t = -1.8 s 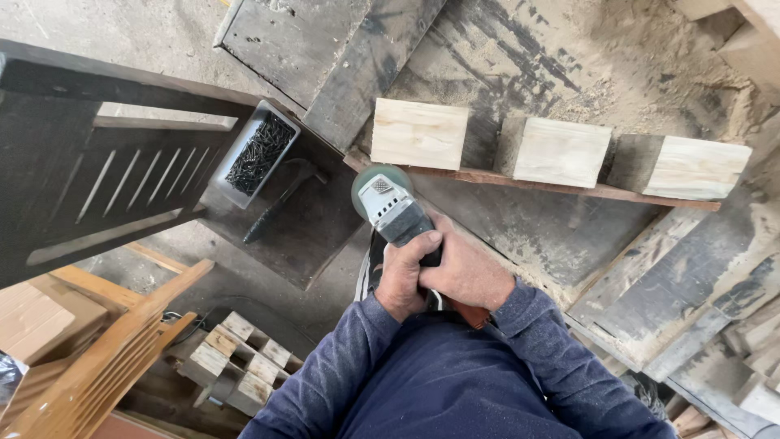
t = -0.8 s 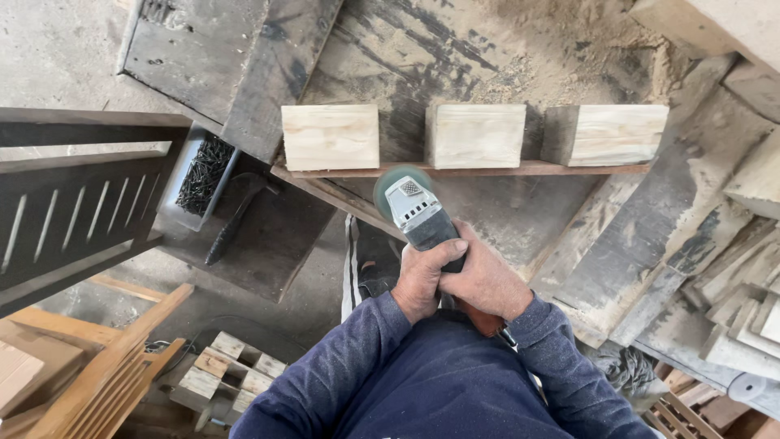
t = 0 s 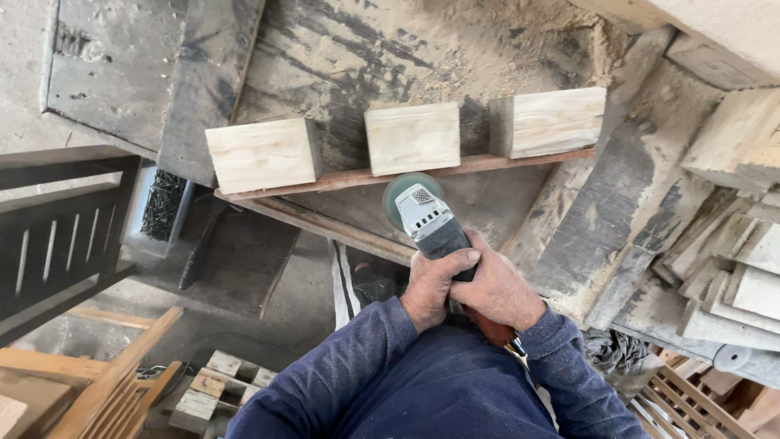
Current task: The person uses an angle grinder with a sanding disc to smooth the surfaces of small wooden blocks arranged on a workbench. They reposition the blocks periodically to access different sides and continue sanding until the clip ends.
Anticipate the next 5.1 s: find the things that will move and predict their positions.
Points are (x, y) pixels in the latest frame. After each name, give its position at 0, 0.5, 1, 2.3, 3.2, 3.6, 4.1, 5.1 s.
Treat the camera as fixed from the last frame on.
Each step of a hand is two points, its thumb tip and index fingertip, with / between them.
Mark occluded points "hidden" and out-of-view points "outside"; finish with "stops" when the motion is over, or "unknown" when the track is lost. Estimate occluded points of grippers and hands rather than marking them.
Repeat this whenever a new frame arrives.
orange and black angle grinder: (446, 245) (492, 247) (533, 242) (646, 252) (595, 203) (563, 204) (554, 221) (567, 296)
wooden plank with three blocks: (413, 141) (413, 141) (413, 141) (413, 141) (413, 141) (413, 141) (413, 141) (456, 164)
left hand: (472, 255)/(469, 240) (518, 257)/(515, 244) (560, 255)/(553, 245) (640, 254)/(611, 238) (501, 277)/(515, 222) (462, 265)/(487, 220) (452, 206)/(469, 150) (451, 198)/(459, 125)
right hand: (450, 287)/(454, 231) (491, 286)/(502, 230) (531, 279)/(538, 235) (632, 265)/(638, 242) (585, 211)/(578, 199) (551, 210)/(555, 198) (541, 227)/(533, 215) (554, 299)/(559, 284)

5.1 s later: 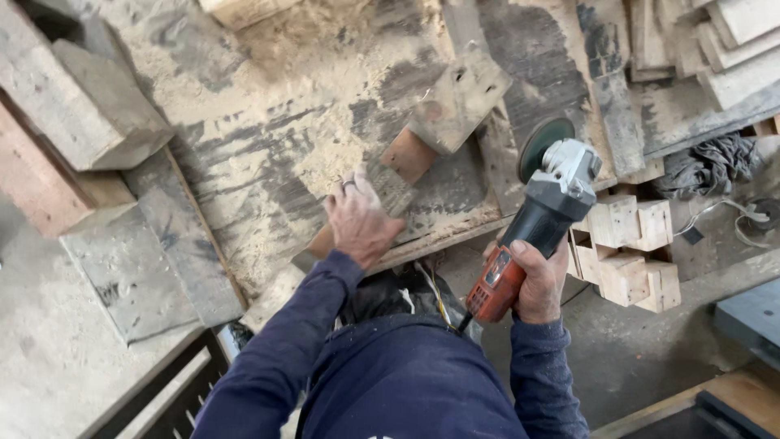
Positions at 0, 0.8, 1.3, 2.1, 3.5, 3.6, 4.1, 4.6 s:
orange and black angle grinder: (534, 229) (640, 292) (646, 298) (602, 318) (548, 306) (542, 308) (498, 309) (485, 304)
wooden plank with three blocks: (375, 198) (432, 122) (427, 121) (419, 121) (445, 144) (445, 144) (418, 139) (410, 138)
left hand: (401, 219)/(357, 167) (426, 161)/(461, 88) (515, 196)/(567, 162) (472, 253)/(520, 242) (491, 361)/(517, 356) (490, 361)/(515, 355) (525, 193)/(507, 185) (514, 189)/(488, 194)
right hand: (517, 245)/(526, 220) (631, 303)/(625, 283) (642, 309)/(620, 286) (600, 330)/(580, 312) (542, 307)/(523, 300) (536, 308)/(520, 299) (500, 314)/(489, 295) (486, 304)/(476, 291)

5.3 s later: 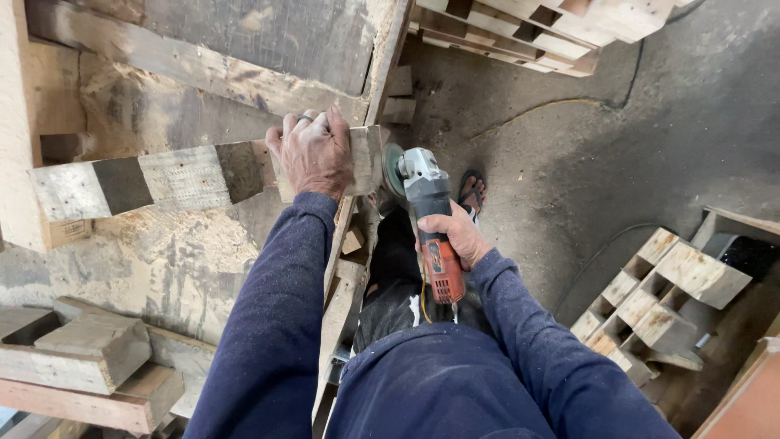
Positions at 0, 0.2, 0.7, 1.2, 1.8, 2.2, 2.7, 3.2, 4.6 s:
orange and black angle grinder: (433, 222) (434, 218) (433, 215) (428, 214) (422, 219) (419, 215) (422, 207) (424, 213) (423, 221)
wooden plank with three blocks: (195, 178) (193, 172) (191, 174) (182, 166) (180, 161) (177, 167) stops
right hand: (423, 223)/(422, 215) (426, 221)/(422, 213) (428, 213)/(424, 210) (422, 213)/(418, 206) (415, 225)/(412, 214) (412, 220)/(409, 206) (411, 206)/(411, 196) (415, 212)/(413, 200) (414, 226)/(412, 212)

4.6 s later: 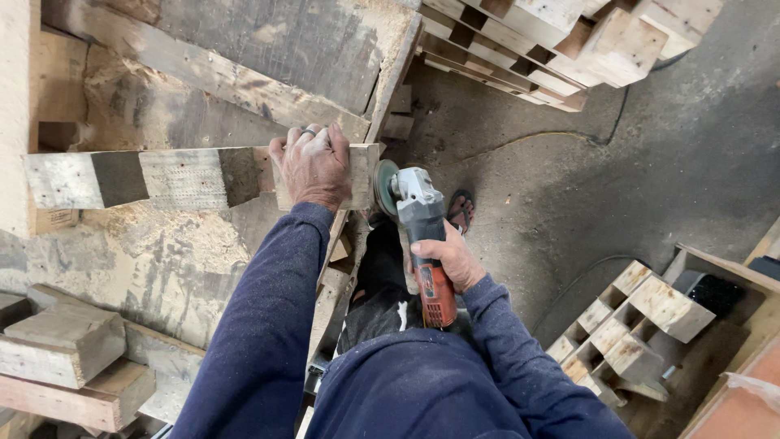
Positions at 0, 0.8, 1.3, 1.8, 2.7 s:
orange and black angle grinder: (425, 241) (425, 236) (421, 236) (427, 221) (428, 264)
right hand: (416, 245)/(415, 232) (416, 241)/(413, 224) (417, 239)/(413, 229) (421, 223)/(417, 222) (422, 273)/(415, 263)

